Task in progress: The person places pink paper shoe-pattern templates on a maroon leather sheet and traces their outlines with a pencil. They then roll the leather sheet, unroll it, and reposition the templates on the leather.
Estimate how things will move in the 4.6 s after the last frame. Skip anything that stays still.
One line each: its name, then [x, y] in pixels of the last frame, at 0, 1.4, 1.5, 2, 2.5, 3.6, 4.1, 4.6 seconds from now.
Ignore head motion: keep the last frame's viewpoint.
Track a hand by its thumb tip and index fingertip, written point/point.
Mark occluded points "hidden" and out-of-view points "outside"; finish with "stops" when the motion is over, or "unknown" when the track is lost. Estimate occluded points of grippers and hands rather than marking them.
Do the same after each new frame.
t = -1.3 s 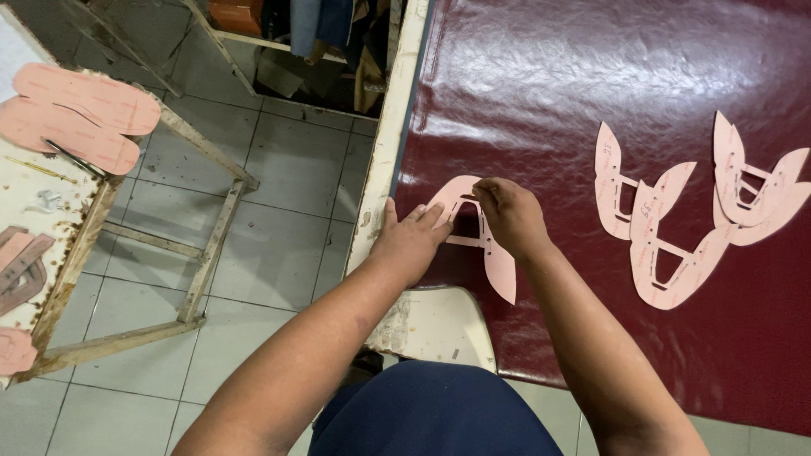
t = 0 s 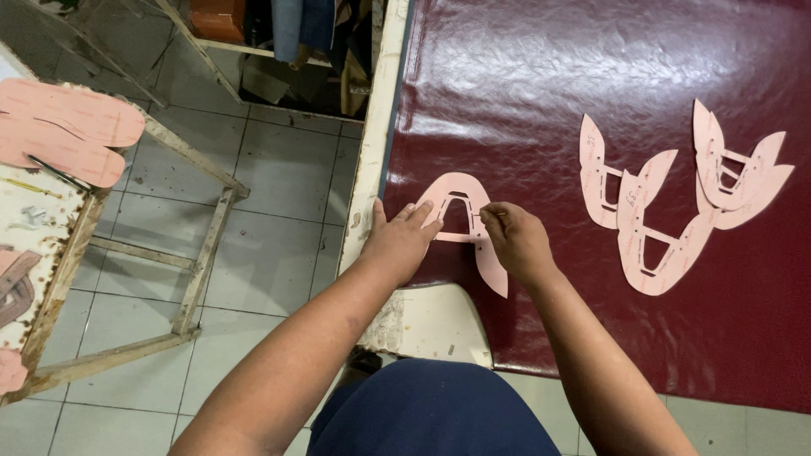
pink paper shoe template (size 40): [456, 222] [454, 223] [455, 222] [460, 234] [493, 104] [466, 145] stops
yellow pencil: [492, 215] [494, 256] [500, 246] [515, 244] [501, 217] [527, 185] [530, 187] [535, 195]
left hand: [413, 241]/[437, 221] [414, 240]/[434, 222] [414, 238]/[434, 222] [408, 262]/[421, 212] [469, 177]/[475, 155] [403, 183]/[412, 158] [391, 182]/[414, 158] [398, 180]/[413, 154]
right hand: [482, 215]/[486, 210] [487, 255]/[488, 250] [498, 246]/[496, 244] [507, 250]/[501, 247] [506, 187]/[497, 168] [511, 190]/[520, 175] [512, 188]/[521, 173] [517, 197]/[518, 184]

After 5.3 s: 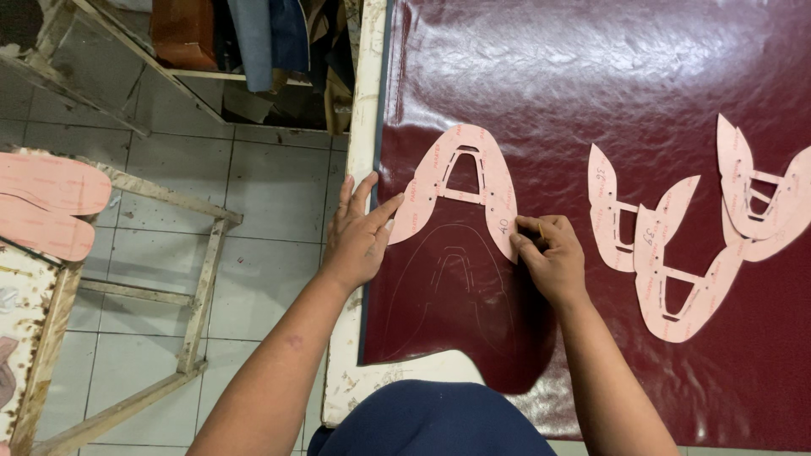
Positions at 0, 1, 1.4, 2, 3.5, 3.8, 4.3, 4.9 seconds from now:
pink paper shoe template (size 40): [460, 184] [457, 189] [457, 192] [461, 202] [470, 273] [476, 235] [462, 193] [457, 191]
yellow pencil: [537, 236] [538, 235] [538, 236] [525, 260] [478, 329] [508, 280] [519, 226] [524, 232]
left hand: [387, 227]/[404, 200] [389, 227]/[400, 211] [389, 230]/[398, 216] [397, 232]/[397, 209] [431, 296]/[420, 254] [424, 295]/[424, 266] [398, 245]/[401, 215] [388, 242]/[399, 220]
right hand: [514, 237]/[518, 218] [515, 236]/[518, 221] [514, 238]/[518, 223] [506, 257]/[513, 245] [465, 340]/[473, 314] [500, 276]/[509, 243] [501, 231]/[513, 211] [509, 235]/[518, 212]

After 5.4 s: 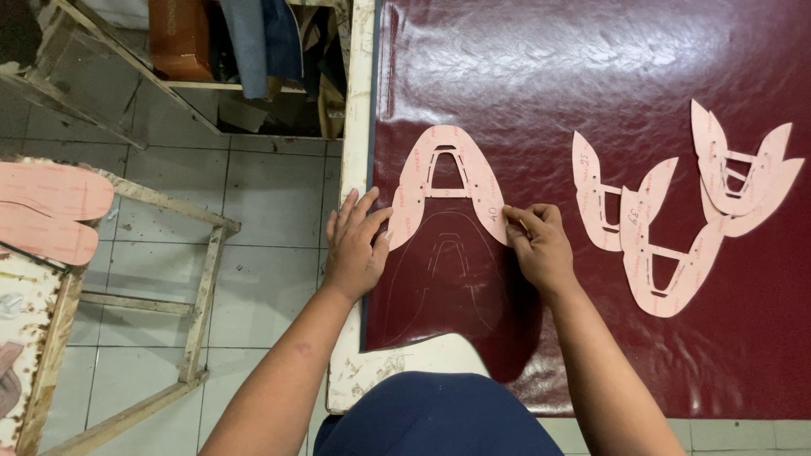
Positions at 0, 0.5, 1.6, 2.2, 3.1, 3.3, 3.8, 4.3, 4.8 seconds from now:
pink paper shoe template (size 40): [445, 182] [445, 182] [454, 178] [469, 235] [460, 282] [461, 289] [447, 260] stops
yellow pencil: [522, 224] [527, 229] [528, 232] [492, 316] [494, 315] [486, 334] [455, 304] [496, 280] [497, 279]
left hand: [386, 237]/[391, 213] [384, 236]/[389, 213] [388, 226]/[396, 208] [396, 256]/[397, 234] [412, 326]/[404, 288] [409, 305]/[398, 265] [403, 303]/[395, 271] [415, 311]/[401, 287] [407, 298]/[397, 262]
right hand: [508, 227]/[507, 208] [507, 232]/[506, 215] [509, 233]/[512, 219] [488, 321]/[491, 307] [489, 325]/[487, 289] [476, 342]/[475, 305] [448, 312]/[449, 284] [481, 284]/[493, 252] [481, 284]/[495, 252]

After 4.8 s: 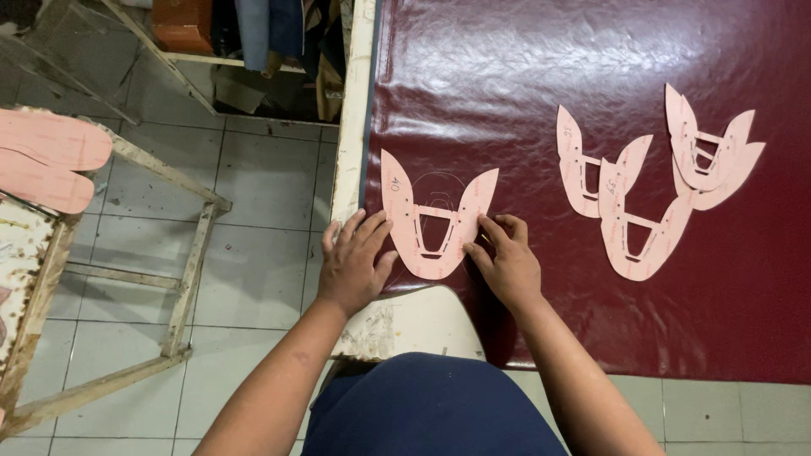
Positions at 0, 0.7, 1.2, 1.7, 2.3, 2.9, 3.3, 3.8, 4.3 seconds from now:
pink paper shoe template (size 40): [435, 222] [436, 224] [437, 225] [437, 225] [438, 171] [447, 4] [447, 4] [447, 4] [381, 189]
bunch of pink paper shoe templates: [653, 184] [653, 184] [653, 184] [653, 184] [653, 184] [653, 184] [653, 184] [683, 88] [665, 92]
maroon leather sheet: [589, 182] [589, 182] [589, 182] [603, 175] [611, 170] [610, 150] [636, 141] [640, 157] [646, 143]
yellow pencil: [483, 243] [480, 248] [481, 251] hidden hidden [546, 97] hidden hidden hidden
left hand: [396, 258]/[388, 224] [404, 266]/[388, 228] [403, 267]/[390, 230] [404, 268]/[396, 231] [442, 231]/[443, 193] [509, 216]/[510, 174] [505, 225]/[504, 185] [504, 308]/[495, 285] [433, 227]/[400, 205]
right hand: [468, 247]/[482, 218] [468, 251]/[484, 222] [469, 252]/[484, 221] [543, 279]/[551, 262] [531, 248]/[552, 225] [536, 96]/[556, 81] [770, 147]/[789, 144] [715, 129]/[755, 137] [695, 131]/[707, 122]

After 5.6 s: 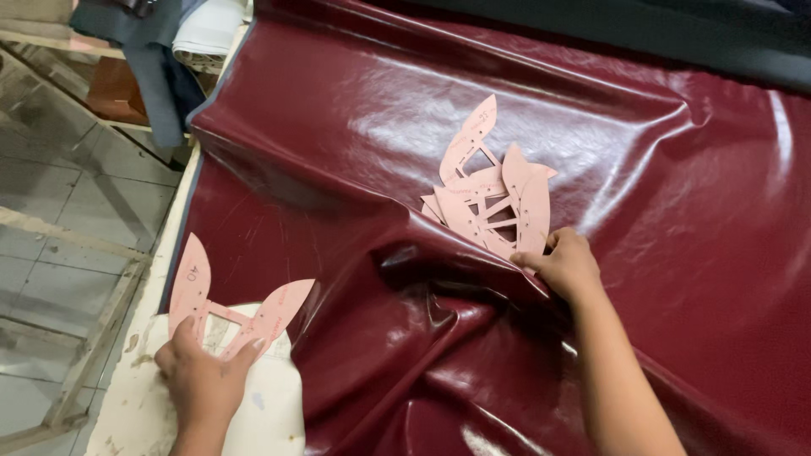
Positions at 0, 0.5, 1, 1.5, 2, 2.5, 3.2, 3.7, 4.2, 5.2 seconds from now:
pink paper shoe template (size 40): [226, 317] [230, 318] [223, 320] [221, 323] [192, 365] [190, 409] outside [187, 455] stops
bunch of pink paper shoe templates: [494, 196] [481, 196] [487, 155] [490, 164] [500, 190] [435, 225] [194, 405] [190, 418] stops
maroon leather sheet: [520, 266] [520, 266] [520, 266] [520, 266] [520, 266] [520, 266] [520, 266] [564, 308] [616, 354] [581, 344]
yellow pencil: hidden hidden [546, 184] hidden hidden hidden hidden hidden outside hidden
left hand: [259, 348]/[186, 324] [259, 347]/[174, 321] [245, 349]/[159, 336] [239, 350]/[156, 352] [187, 393]/[137, 402] [165, 446]/[154, 442] outside/[145, 438] outside outside outside
right hand: [516, 261]/[540, 251] [496, 267]/[532, 248] [521, 195]/[522, 195] [518, 199]/[534, 193] [520, 244]/[520, 246] [469, 321]/[465, 312] [420, 455]/[447, 414] outside/[632, 441] outside outside

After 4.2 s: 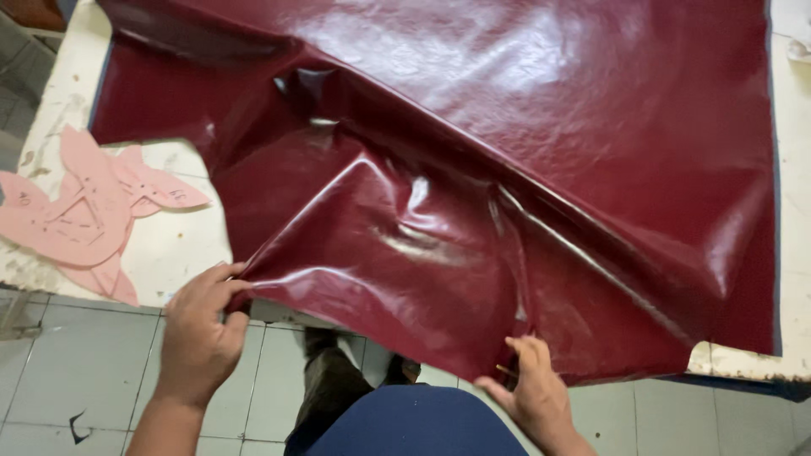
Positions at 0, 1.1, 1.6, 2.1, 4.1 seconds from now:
maroon leather sheet: [463, 171] [439, 172] [426, 158] [435, 76] [375, 97]
yellow pencil: [506, 370] hidden hidden hidden outside
left hand: [240, 307]/[247, 288] [147, 318]/[181, 288] [170, 227]/[198, 199] [121, 214]/[138, 194] [336, 210]/[322, 195]
right hand: [479, 386]/[512, 335] [728, 414]/[716, 393] [770, 335]/[755, 313] [732, 290]/[720, 272] outside

